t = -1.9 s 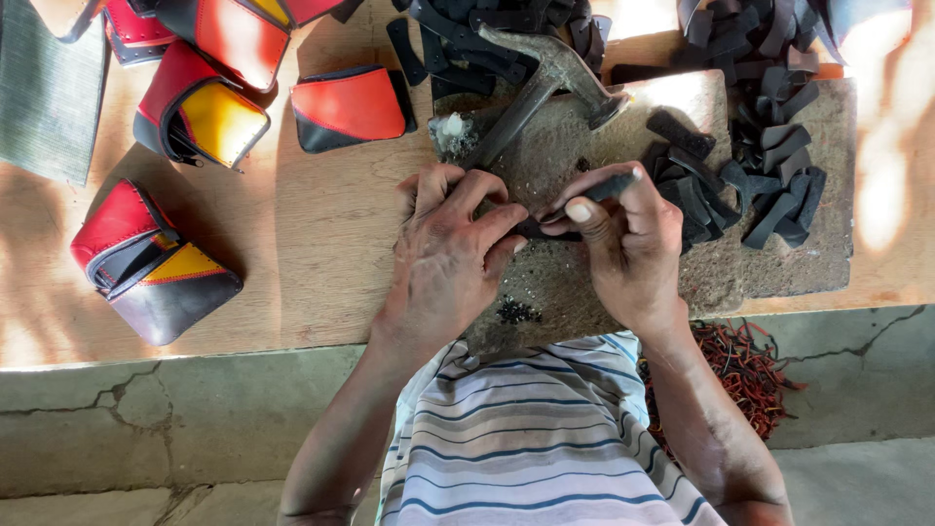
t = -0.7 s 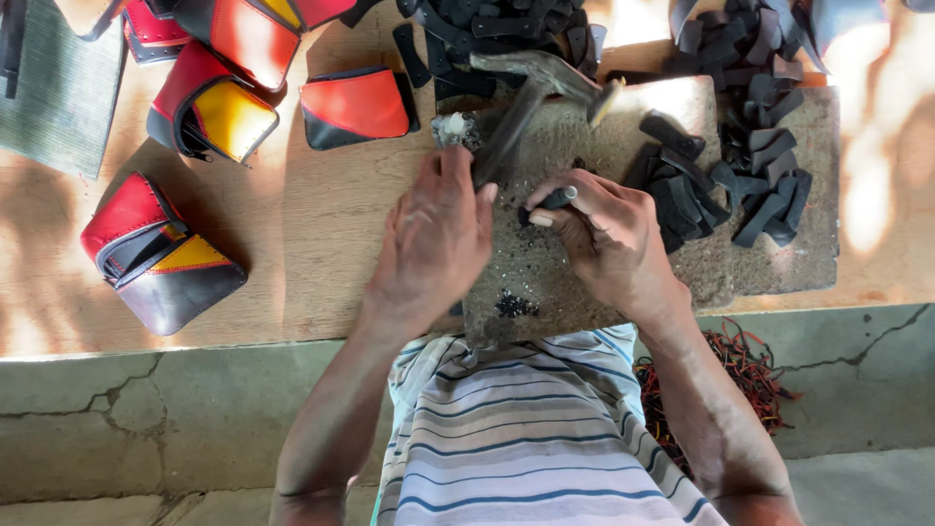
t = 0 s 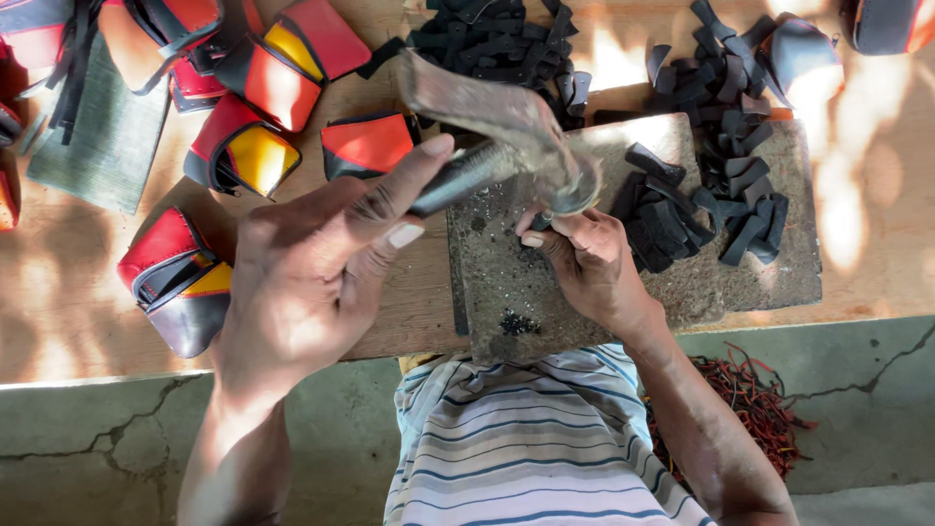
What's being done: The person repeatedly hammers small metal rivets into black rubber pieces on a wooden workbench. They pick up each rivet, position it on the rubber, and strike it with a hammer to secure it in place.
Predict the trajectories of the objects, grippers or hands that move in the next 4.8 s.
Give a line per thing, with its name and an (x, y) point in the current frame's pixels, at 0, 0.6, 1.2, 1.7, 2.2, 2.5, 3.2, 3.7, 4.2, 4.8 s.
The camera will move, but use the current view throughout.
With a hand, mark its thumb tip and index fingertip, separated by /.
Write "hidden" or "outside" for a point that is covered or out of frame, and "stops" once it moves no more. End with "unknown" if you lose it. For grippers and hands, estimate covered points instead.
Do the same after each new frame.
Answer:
metal claw hammer: (475, 165) (477, 151) (505, 178) (489, 186) stops
dark metal punch: (539, 222) (544, 221) (575, 197) (626, 217) (594, 255) (601, 251) (642, 223) (633, 228) (635, 230) (574, 227)
black rubber strip: (522, 234) (522, 234) (522, 234) (550, 237) hidden hidden hidden hidden hidden hidden
black rubber strip: hidden hidden hidden hidden hidden hidden (553, 203) (549, 211) (554, 245) (523, 245)
left hand: (409, 233)/(430, 160) (423, 212)/(443, 138) (485, 226)/(481, 172) (518, 242)/(539, 223) (562, 135)/(596, 132) (641, 167)/(638, 157) (524, 219)/(539, 193) (558, 250)/(543, 169) (532, 243)/(536, 227) (526, 263)/(513, 176)
right hand: (534, 239)/(527, 220) (534, 232)/(534, 215) (556, 202)/(553, 208) (613, 226)/(600, 216) (564, 264)/(569, 254) (577, 263)/(577, 249) (637, 226)/(632, 209) (625, 228)/(614, 220) (628, 230)/(624, 218) (554, 235)/(551, 223)

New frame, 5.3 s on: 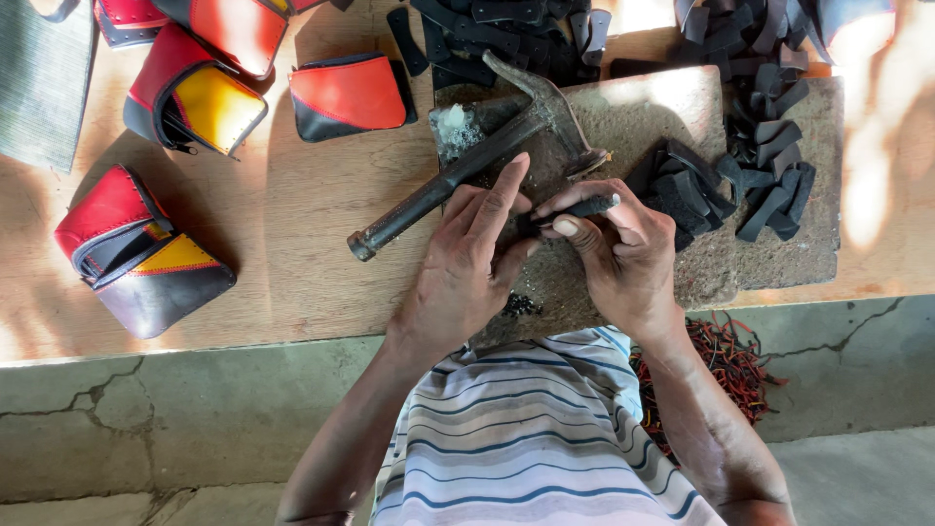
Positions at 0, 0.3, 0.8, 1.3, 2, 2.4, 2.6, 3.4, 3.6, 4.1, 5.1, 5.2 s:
metal claw hammer: (484, 153) (484, 153) (484, 153) (484, 153) (484, 153) (463, 118) (397, 68) (494, 194) (446, 103) (510, 45) (502, 126) (502, 126)
dark metal punch: (580, 209) (577, 210) (570, 214) (567, 218) (566, 212) (555, 220) (560, 215) (567, 212) (568, 212) (565, 207) (697, 179) (703, 180)
left hand: (534, 249)/(520, 160) (446, 202)/(431, 144) (399, 187)/(378, 137) (427, 187)/(410, 136) (452, 187)/(429, 157) (439, 170)/(430, 182) (375, 174)/(364, 105) (372, 226)/(445, 158) (356, 210)/(418, 145) (469, 118)/(468, 66) (566, 230)/(573, 177) (576, 177)/(559, 162)
right hand: (554, 220)/(549, 207) (553, 220)/(550, 206) (560, 213)/(566, 186) (566, 221)/(532, 203) (566, 220)/(547, 213) (573, 238)/(539, 218) (552, 221)/(538, 217) (568, 233)/(544, 221) (575, 226)/(561, 221) (558, 213)/(540, 200) (686, 185)/(665, 182) (689, 186)/(667, 180)

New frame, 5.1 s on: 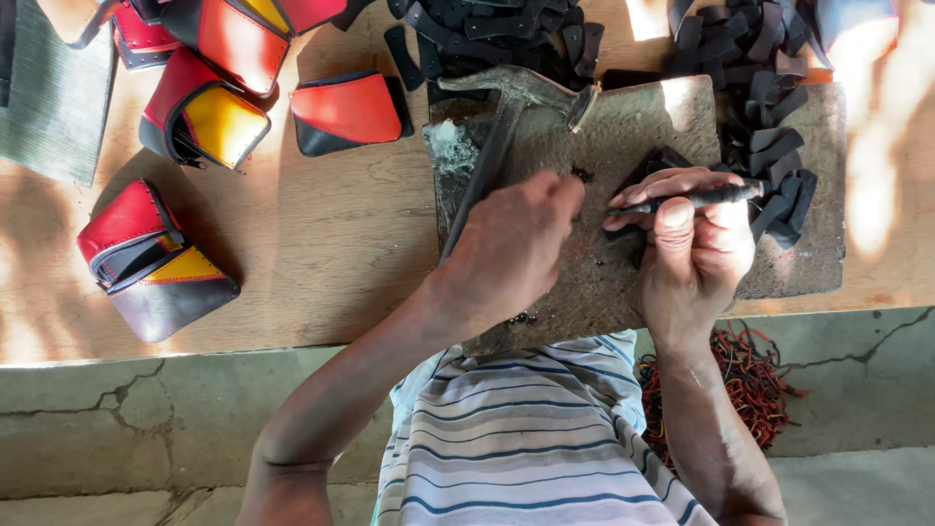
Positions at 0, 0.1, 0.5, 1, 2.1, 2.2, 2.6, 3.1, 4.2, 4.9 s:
metal claw hammer: (497, 143) (497, 143) (497, 143) (497, 143) (497, 143) (497, 143) (497, 143) (497, 143) (476, 220) (489, 194)
dark metal punch: (687, 199) (693, 200) (657, 206) (583, 212) (564, 218) (563, 218) (565, 219) (555, 221) stops
black rubber strip: hidden (552, 193) (553, 234) (524, 233) stops
left hand: (561, 245)/(568, 193) (570, 194)/(553, 179) (540, 245)/(533, 204) (528, 258)/(523, 208) (378, 177)/(368, 156) (380, 178)/(368, 157) (439, 196)/(410, 197) (479, 204)/(436, 190) (360, 256)/(422, 217) (357, 265)/(431, 192)
right hand: (675, 205)/(657, 200) (678, 206)/(659, 199) (638, 209)/(640, 200) (557, 219)/(555, 204) (542, 223)/(528, 215) (539, 224)/(530, 212) (544, 225)/(533, 216) (571, 241)/(529, 222) (543, 236)/(531, 228) (540, 234)/(525, 227)

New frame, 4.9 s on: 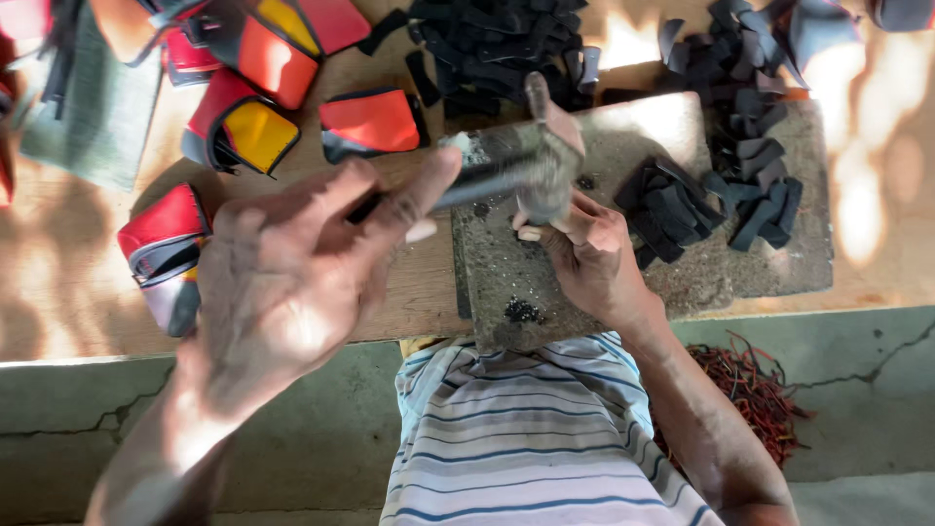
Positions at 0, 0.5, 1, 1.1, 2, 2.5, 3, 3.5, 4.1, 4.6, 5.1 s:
metal claw hammer: (479, 180) (520, 142) (507, 159) stops
dark metal punch: (539, 214) (542, 211) (590, 184) (592, 201) (706, 230) (738, 190) (610, 196) (665, 179) (571, 195) (561, 198) (551, 204)
black rubber strip: hidden hidden hidden hidden hidden (621, 203) (531, 126) (546, 207) (520, 215) (509, 213) (509, 213)
left hand: (366, 238)/(427, 165) (497, 175)/(494, 136) (516, 236)/(506, 213) (518, 239)/(512, 222) (629, 225)/(660, 187) (591, 208)/(600, 186) (508, 146)/(505, 132) (527, 215)/(526, 198) (524, 239)/(526, 163) (404, 176)/(395, 162) (401, 175)/(397, 161)
right hand: (529, 222)/(514, 214) (521, 223)/(528, 215) (576, 190)/(567, 189) (574, 205)/(567, 200) (690, 229)/(684, 216) (725, 187)/(710, 187) (595, 200)/(577, 195) (646, 187)/(629, 186) (545, 208)/(544, 194) (533, 211)/(534, 199) (523, 215)/(525, 201)

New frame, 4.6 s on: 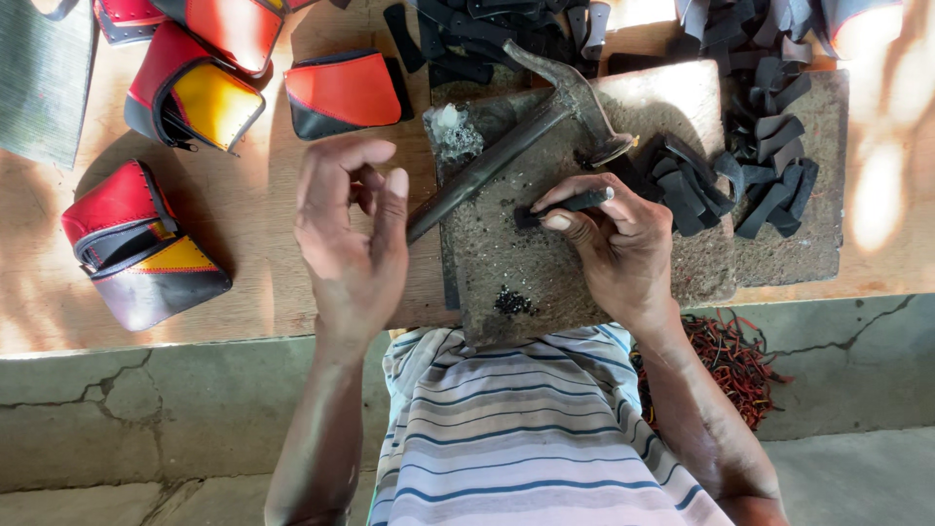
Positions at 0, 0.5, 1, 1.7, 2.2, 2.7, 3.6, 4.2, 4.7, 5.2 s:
metal claw hammer: (511, 145) (511, 145) (511, 145) (511, 145) (507, 140) (500, 131) (505, 221) (461, 128) (525, 70) (496, 125)
dark metal punch: (577, 203) (566, 209) (568, 211) (570, 209) (561, 209) (558, 207) (557, 204) (556, 202) (569, 190) (586, 179)
left hand: (404, 172)/(394, 158) (399, 170)/(395, 155) (427, 175)/(424, 165) (444, 181)/(431, 167) (483, 188)/(454, 161) (471, 205)/(460, 177) (383, 226)/(491, 197) (293, 224)/(357, 170) (490, 119)/(504, 49) (476, 195)/(504, 125)
right hand: (545, 215)/(547, 202) (534, 219)/(537, 204) (535, 218)/(540, 206) (537, 217)/(541, 205) (538, 211)/(567, 187) (535, 213)/(542, 208) (548, 219)/(535, 220) (573, 218)/(545, 208) (554, 204)/(541, 196) (560, 184)/(556, 184)

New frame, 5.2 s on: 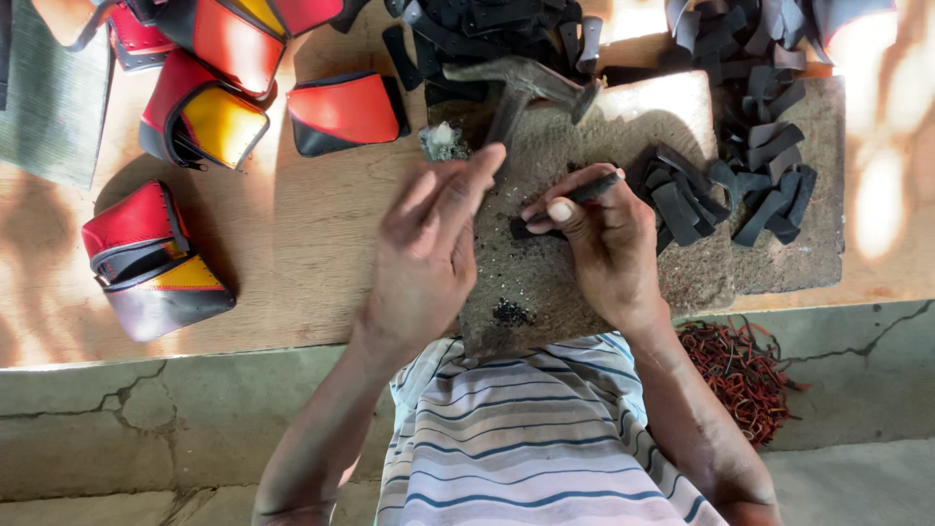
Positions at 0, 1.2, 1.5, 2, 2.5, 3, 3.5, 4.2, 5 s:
metal claw hammer: (503, 127) (503, 127) (503, 127) (503, 127) (503, 127) (503, 127) (476, 148) (483, 245) (490, 222)
dark metal punch: (580, 194) (650, 198) (619, 210) (579, 212) (569, 214) (562, 220) (556, 217) (552, 220) (548, 223)
black rubber strip: hidden (546, 226) (551, 235) (526, 235) stops
left hand: (473, 211)/(497, 145) (536, 259)/(529, 149) (524, 255)/(535, 145) (480, 222)/(502, 153) (372, 196)/(378, 148) (413, 183)/(411, 156) (465, 199)/(442, 182) (368, 254)/(423, 181) (366, 260)/(423, 196)
right hand: (555, 200)/(551, 199) (621, 203)/(625, 190) (590, 218)/(595, 202) (550, 219)/(549, 207) (535, 223)/(537, 215) (550, 225)/(533, 220) (546, 226)/(535, 221) (545, 238)/(525, 234) (552, 238)/(540, 241)

